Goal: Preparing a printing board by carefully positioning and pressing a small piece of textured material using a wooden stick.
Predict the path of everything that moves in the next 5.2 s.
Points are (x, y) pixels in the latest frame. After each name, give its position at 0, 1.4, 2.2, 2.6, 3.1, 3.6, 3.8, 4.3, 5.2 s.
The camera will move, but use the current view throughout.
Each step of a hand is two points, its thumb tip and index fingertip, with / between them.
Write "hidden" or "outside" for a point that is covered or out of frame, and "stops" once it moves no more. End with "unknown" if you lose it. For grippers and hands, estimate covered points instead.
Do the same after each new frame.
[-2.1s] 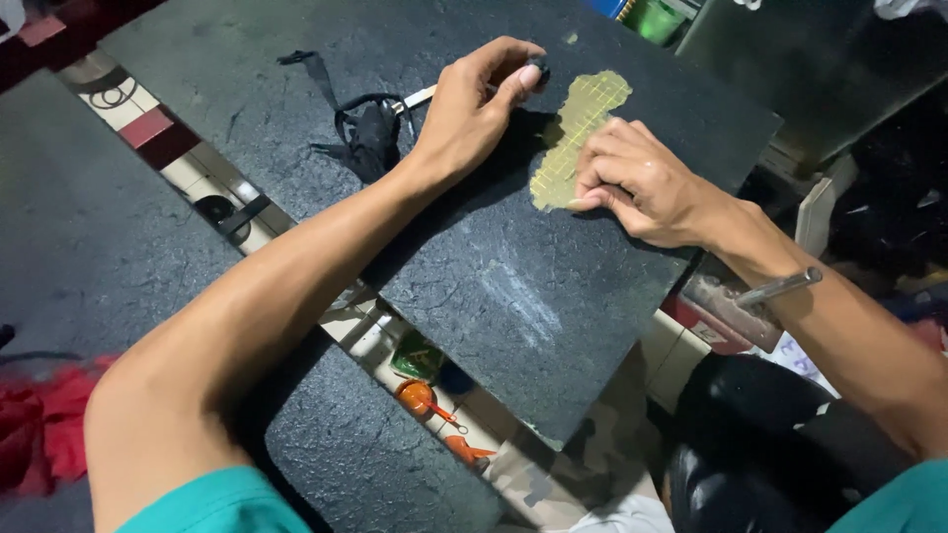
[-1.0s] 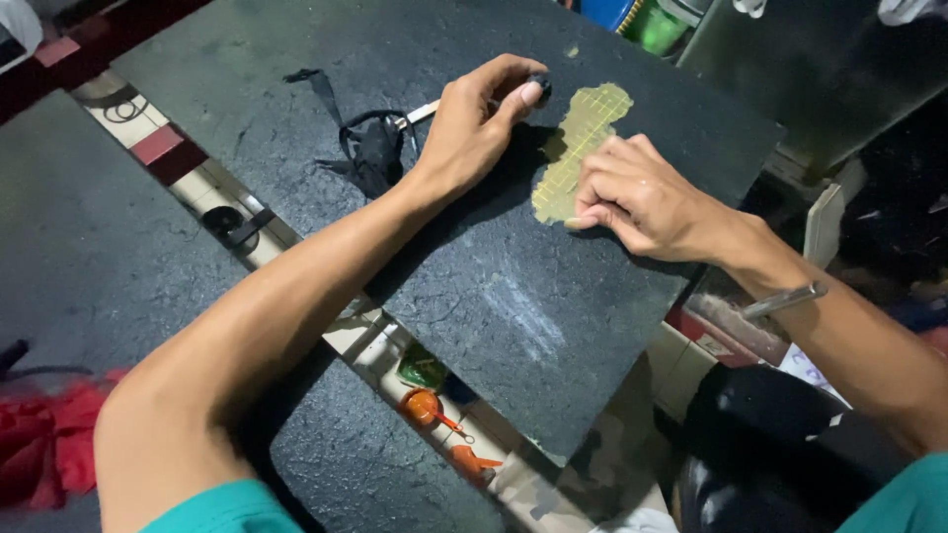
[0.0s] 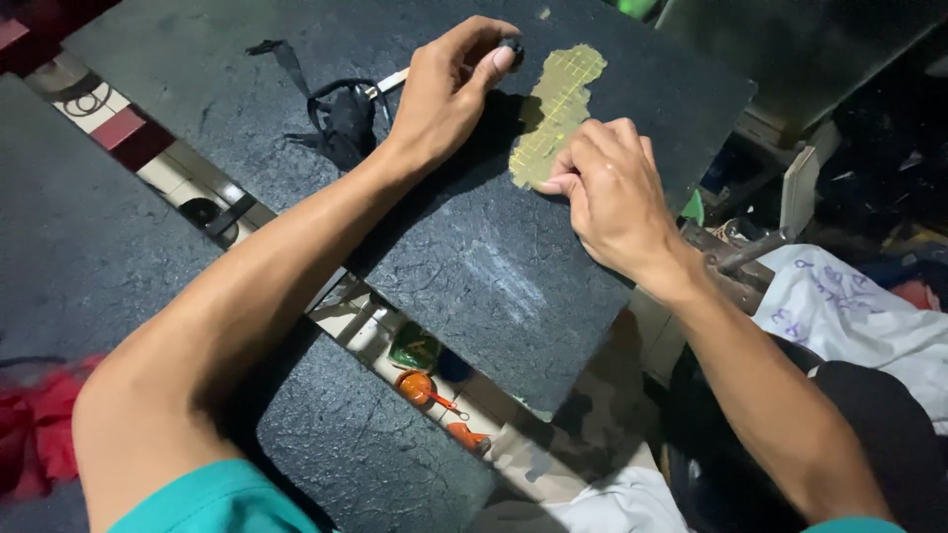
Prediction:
small black wad of peeled material: (511, 50) (515, 52) (572, 103) (575, 114) (573, 108) (578, 102) stops
left hand: (511, 51)/(519, 37) (515, 55)/(522, 39) (569, 115)/(583, 85) (588, 142)/(589, 98) (588, 122)/(580, 97) (586, 112)/(585, 83) (584, 112)/(595, 74) (576, 107)/(598, 63) (573, 117)/(604, 65)
right hand: (546, 175)/(564, 186) (574, 158)/(576, 183) (607, 133)/(580, 123) (611, 129)/(583, 124) (638, 116)/(590, 113) (654, 111)/(595, 101) (657, 111)/(601, 93) (642, 116)/(600, 88) (680, 103)/(600, 86)

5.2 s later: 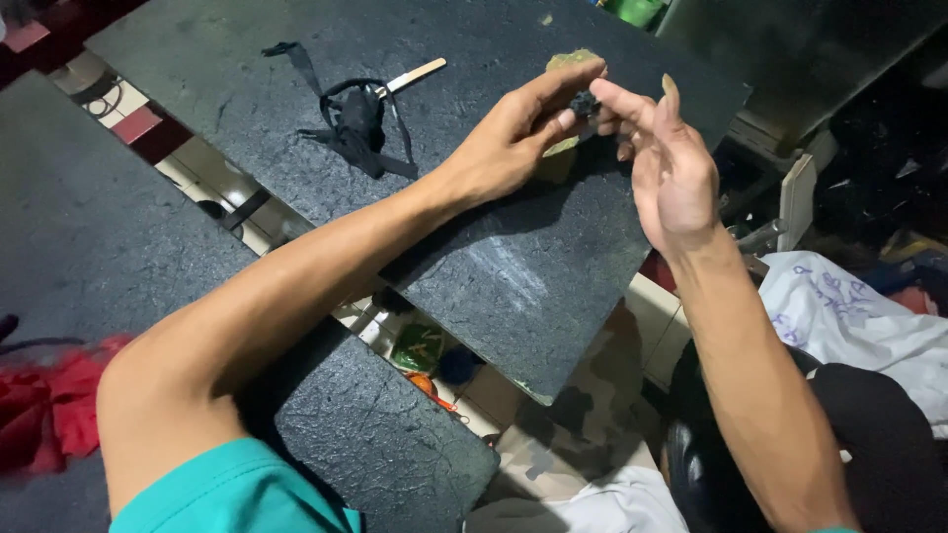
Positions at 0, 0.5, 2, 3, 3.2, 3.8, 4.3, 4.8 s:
small black wad of peeled material: (584, 104) (579, 105) hidden hidden hidden hidden hidden (560, 81)
left hand: (573, 117)/(602, 67) (584, 112)/(598, 64) (524, 55)/(540, 32) (524, 55)/(534, 24) (524, 53)/(534, 27) (524, 54)/(536, 31) (526, 55)/(538, 28) (554, 75)/(560, 89)
right hand: (674, 101)/(599, 87) (664, 104)/(587, 94) (557, 169)/(560, 188) (543, 170)/(559, 187) (546, 170)/(563, 187) (543, 180)/(552, 176) (560, 162)/(572, 182) (589, 137)/(611, 141)

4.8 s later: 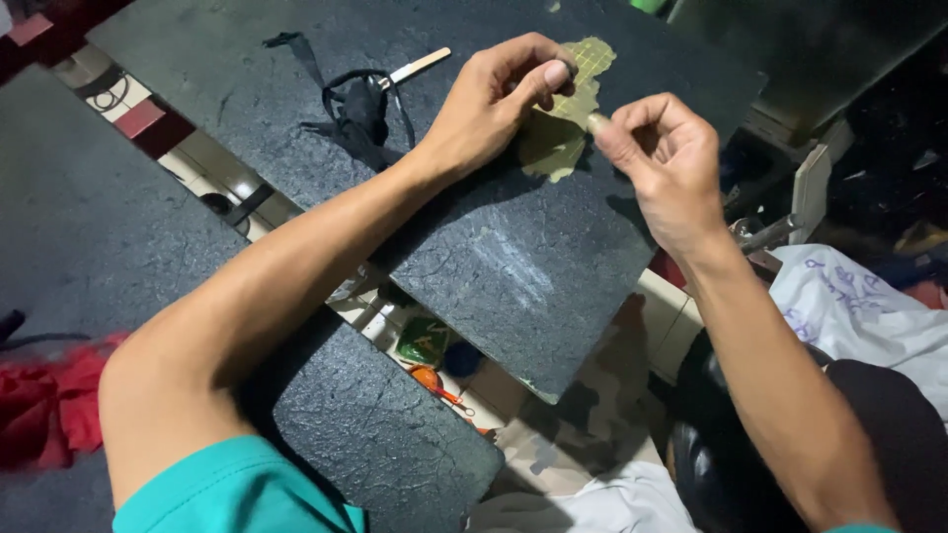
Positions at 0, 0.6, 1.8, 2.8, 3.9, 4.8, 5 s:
small black wad of peeled material: (569, 71) (564, 73) (612, 131) (515, 53) stops
left hand: (563, 64)/(569, 79) (563, 75)/(582, 55) (630, 155)/(635, 120) (501, 12)/(529, 79) (512, 39)/(532, 18) (510, 38)/(538, 36) (564, 90)/(543, 116)
right hand: (598, 129)/(621, 133) (662, 95)/(633, 129) (622, 102)/(624, 174) (770, 36)/(724, 85) (605, 152)/(579, 157) (587, 149)/(586, 156) (591, 149)/(580, 152)

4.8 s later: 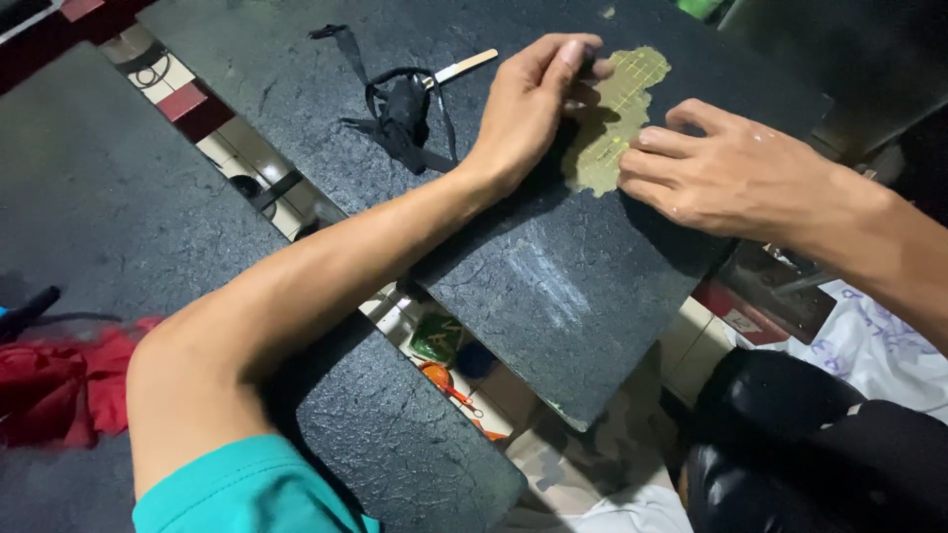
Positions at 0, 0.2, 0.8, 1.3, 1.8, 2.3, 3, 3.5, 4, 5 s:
small black wad of peeled material: (587, 56) (586, 60) (582, 71) (579, 82) (568, 57) (555, 37) stops
left hand: (576, 47)/(604, 44) (631, 105)/(602, 130) (611, 122)/(573, 141) (577, 51)/(589, 95) (556, 26)/(588, 68) (540, 8)/(573, 47) (544, 7)/(575, 46) stops
right hand: (644, 167)/(641, 173) (649, 167)/(635, 169) (668, 174)/(630, 177) (651, 169)/(635, 169) (667, 148)/(634, 125) (622, 179)/(620, 179) (647, 159)/(641, 180) (630, 170)/(630, 181) (647, 160)/(640, 183) (635, 168)/(640, 176)

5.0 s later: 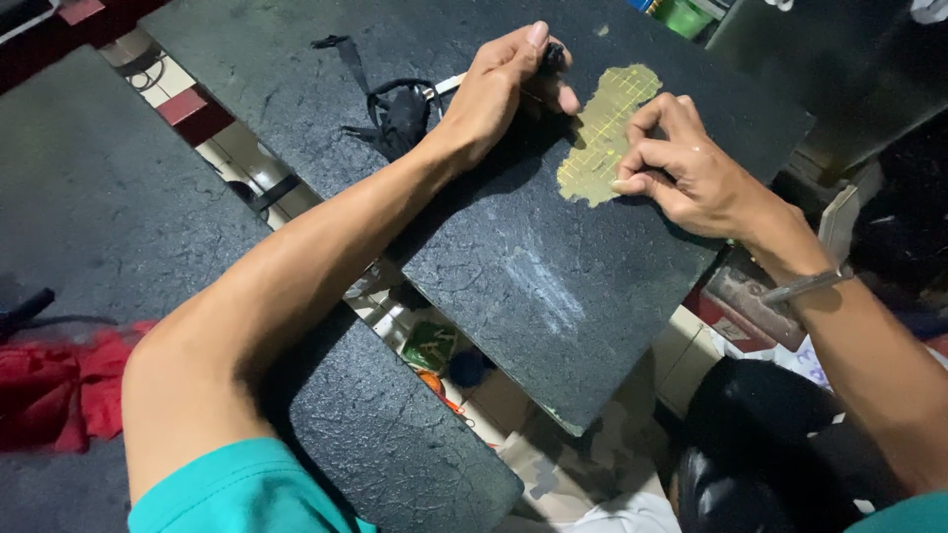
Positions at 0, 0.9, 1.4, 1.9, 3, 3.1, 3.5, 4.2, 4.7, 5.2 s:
small black wad of peeled material: (552, 58) (552, 58) (554, 58) (557, 58) (555, 57) (556, 57) (558, 58) (579, 74) (575, 67) (595, 95)
left hand: (541, 28)/(569, 69) (543, 28)/(567, 68) (544, 27)/(570, 70) (548, 26)/(572, 68) (547, 28)/(571, 72) (547, 27)/(571, 69) (548, 29)/(570, 73) (581, 79)/(599, 55) (571, 81)/(583, 46) (598, 113)/(602, 78)
right hand: (623, 181)/(628, 189) (621, 194)/(615, 170) (631, 169)/(631, 187) (621, 184)/(617, 192) (624, 176)/(626, 190) (627, 165)/(636, 187) (654, 141)/(647, 167) (709, 95)/(697, 130) (663, 128)/(679, 135) (658, 79)/(659, 90)

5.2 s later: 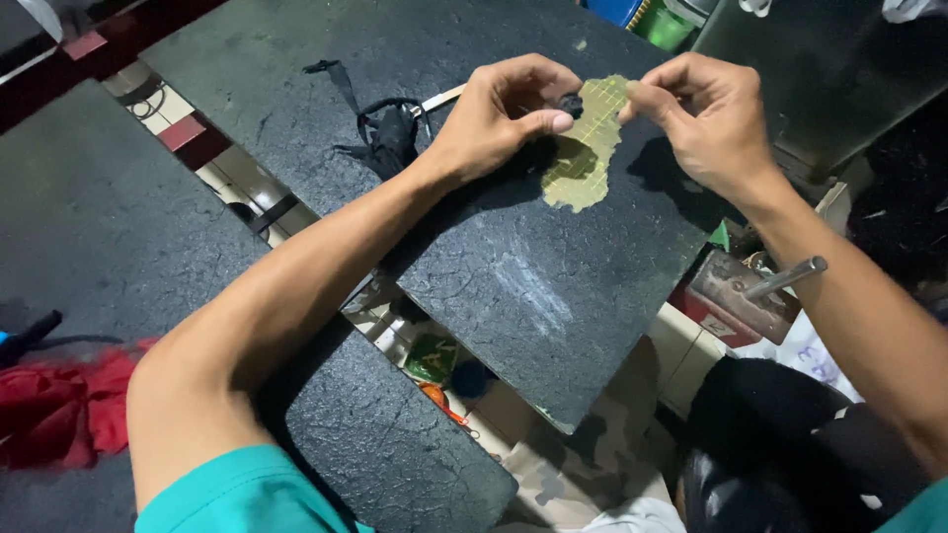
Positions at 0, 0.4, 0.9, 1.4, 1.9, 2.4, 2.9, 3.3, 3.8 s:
small black wad of peeled material: (570, 105) (573, 122) (583, 124) (581, 126) (580, 124) (562, 114) (543, 102) stops
left hand: (574, 122)/(577, 89) (577, 134)/(579, 104) (585, 155)/(596, 107) (586, 146)/(596, 116) (583, 134)/(598, 116) (560, 86)/(581, 91) (552, 67)/(532, 123) (552, 64)/(534, 127) (547, 59)/(514, 118)
right hand: (628, 88)/(631, 98) (576, 115)/(593, 134) (583, 115)/(609, 94) (575, 132)/(620, 83) (575, 140)/(620, 76) (621, 108)/(623, 113) (612, 189)/(599, 179) (606, 170)/(605, 185) (622, 150)/(621, 165)

